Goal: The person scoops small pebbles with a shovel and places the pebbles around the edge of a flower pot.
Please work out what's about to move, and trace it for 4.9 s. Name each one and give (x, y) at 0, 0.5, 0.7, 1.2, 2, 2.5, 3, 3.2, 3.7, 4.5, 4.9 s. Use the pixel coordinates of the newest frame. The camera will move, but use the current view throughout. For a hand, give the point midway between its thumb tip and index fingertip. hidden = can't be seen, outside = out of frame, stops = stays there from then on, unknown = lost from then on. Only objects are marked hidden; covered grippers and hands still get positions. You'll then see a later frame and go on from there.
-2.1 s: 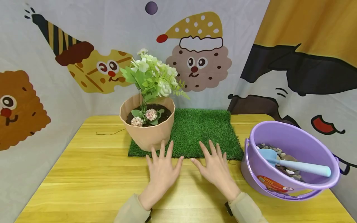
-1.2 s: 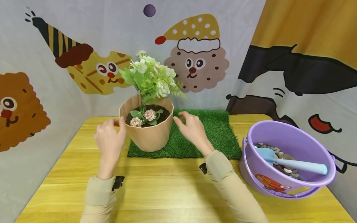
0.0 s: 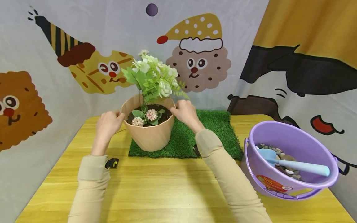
peach flower pot with plants: (149, 125) (150, 124) (152, 123) (168, 119) (184, 118) stops
left hand: (119, 118) (120, 117) (122, 116) (139, 110) (159, 109) (159, 112) (164, 106) (178, 108) (229, 129) (253, 145) (255, 143)
right hand: (178, 111) (180, 111) (182, 109) (199, 105) (214, 107) (210, 108) (215, 108) (233, 116) (309, 127) (319, 143) (321, 148)

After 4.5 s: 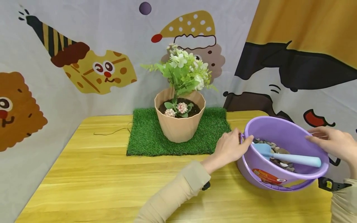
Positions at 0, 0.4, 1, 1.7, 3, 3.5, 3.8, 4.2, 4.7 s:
purple bucket of pebbles: (283, 154) (283, 155) (283, 154) (282, 154) (272, 158) (265, 159) (259, 160) (250, 161) (236, 162)
left hand: (248, 139) (249, 137) (250, 138) (250, 140) (239, 148) (232, 151) (226, 152) (217, 155) (203, 157)
right hand: (311, 136) (313, 140) (312, 141) (308, 140) (295, 138) (288, 138) (281, 138) (271, 138) (259, 139)

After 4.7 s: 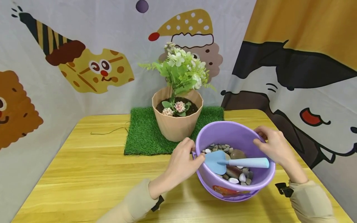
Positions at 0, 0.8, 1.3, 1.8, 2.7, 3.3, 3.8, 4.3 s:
purple bucket of pebbles: (234, 161) (210, 162) (202, 162) (196, 162) (189, 163) stops
light blue shovel: (230, 162) (230, 162) (230, 162) (230, 162) (230, 162) (189, 164) (189, 163) (193, 155)
left hand: (201, 156) (177, 158) (168, 159) (163, 159) (155, 159) (155, 154) stops
right hand: (256, 137) (234, 138) (226, 138) (222, 138) (215, 139) (200, 162) (200, 163) (202, 151)

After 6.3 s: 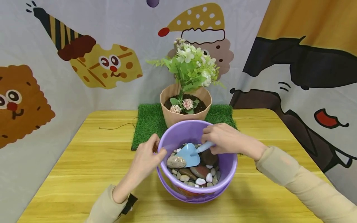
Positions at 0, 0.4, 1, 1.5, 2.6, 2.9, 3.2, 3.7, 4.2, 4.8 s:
light blue shovel: (199, 150) (200, 151) (206, 147) (209, 143) (218, 126) (219, 122) (220, 119) (220, 112) (219, 109) (219, 104)
large beige stone: (176, 162) (176, 163) (180, 157) (182, 150) (190, 128) (192, 122) (194, 117) (194, 108) (195, 103) (197, 99)
right hand: (209, 147) (211, 148) (219, 144) (224, 140) (234, 125) (235, 121) (236, 118) (235, 113) (233, 109) (230, 105)

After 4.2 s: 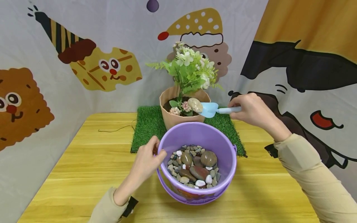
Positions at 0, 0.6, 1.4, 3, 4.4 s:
light blue shovel: (218, 111) (218, 106) (214, 104) (207, 100) (211, 95)
large beige stone: (195, 105) (196, 101) (194, 100) (190, 98) hidden
right hand: (232, 111) (229, 107) (222, 106) (212, 100) (219, 98)

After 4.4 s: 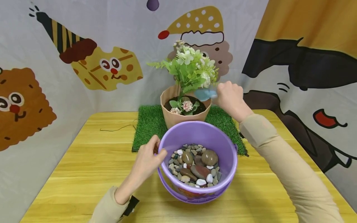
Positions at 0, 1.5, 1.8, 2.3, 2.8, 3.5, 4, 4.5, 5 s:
light blue shovel: (212, 94) (215, 134) (214, 140) (203, 143) (198, 149) (199, 146) (202, 147) (201, 147) (199, 148)
right hand: (220, 97) (229, 133) (226, 138) (214, 139) (207, 141) (209, 141) (213, 144) stops

